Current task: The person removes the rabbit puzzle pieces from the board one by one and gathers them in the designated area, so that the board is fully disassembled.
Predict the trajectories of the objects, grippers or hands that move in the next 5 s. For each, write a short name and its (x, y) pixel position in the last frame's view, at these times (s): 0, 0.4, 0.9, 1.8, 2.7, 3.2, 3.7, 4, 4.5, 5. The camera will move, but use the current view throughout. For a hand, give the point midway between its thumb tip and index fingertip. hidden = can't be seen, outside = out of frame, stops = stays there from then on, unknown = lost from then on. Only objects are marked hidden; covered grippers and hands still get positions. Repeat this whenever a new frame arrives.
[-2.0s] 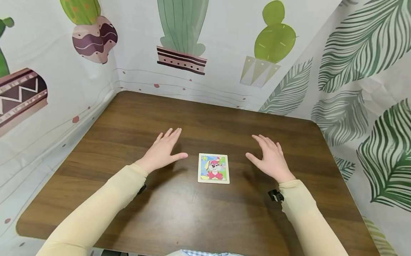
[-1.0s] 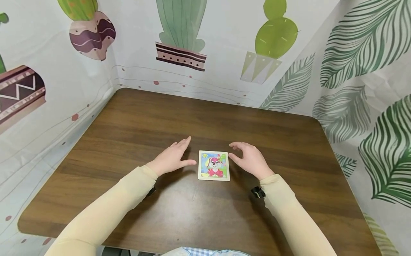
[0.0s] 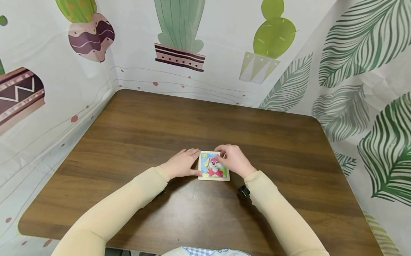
blue and yellow corner puzzle piece: (205, 156) (205, 156) (205, 155) (206, 156) (206, 155) (205, 155) (205, 155) (206, 155) (208, 155) (224, 151)
right hand: (216, 156) (212, 157) (205, 157) (203, 159) (202, 159) (202, 160) (203, 158) (204, 154) (209, 152) (225, 148)

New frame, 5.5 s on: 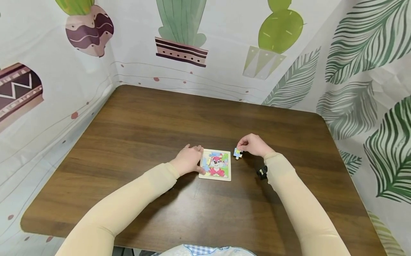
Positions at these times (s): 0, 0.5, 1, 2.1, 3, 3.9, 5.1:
right hand: (239, 149) (240, 150) (240, 150) (216, 155) (212, 159) stops

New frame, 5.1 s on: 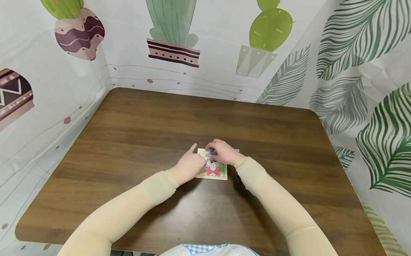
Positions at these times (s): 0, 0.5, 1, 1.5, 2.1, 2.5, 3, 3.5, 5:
blue and pink edge puzzle piece: (211, 154) (211, 153) (211, 153) (212, 152) (225, 153) (239, 153) (249, 155) (249, 154) hidden
right hand: (208, 155) (208, 156) (209, 154) (210, 149) (225, 149) (241, 150) (250, 152) (250, 152) (233, 149)

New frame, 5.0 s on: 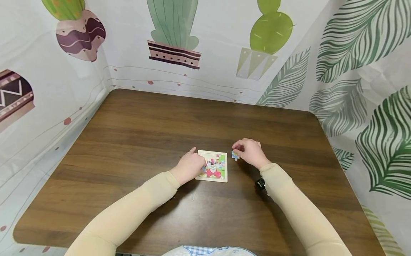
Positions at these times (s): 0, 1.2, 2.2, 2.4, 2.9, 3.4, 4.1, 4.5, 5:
right hand: (233, 151) (220, 162) (219, 161) (219, 161) (218, 162) (217, 162) (217, 162) (216, 158) (218, 156)

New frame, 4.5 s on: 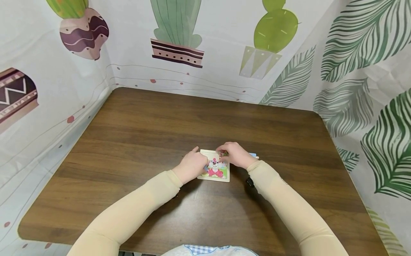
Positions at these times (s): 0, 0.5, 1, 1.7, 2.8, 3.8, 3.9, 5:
joined pair of green puzzle pieces: (223, 159) (223, 160) (224, 160) (224, 160) (252, 160) (265, 163) stops
right hand: (218, 158) (220, 156) (222, 154) (224, 152) (254, 153) (265, 155) (265, 155) (260, 151)

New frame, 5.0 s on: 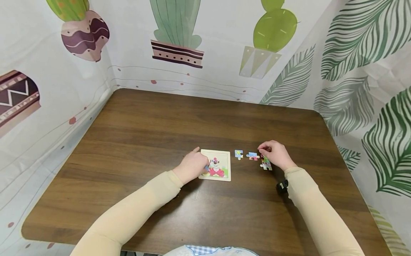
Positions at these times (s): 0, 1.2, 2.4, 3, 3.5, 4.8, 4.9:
right hand: (260, 151) (221, 154) (208, 163) (207, 165) (205, 164) (207, 160) (207, 160)

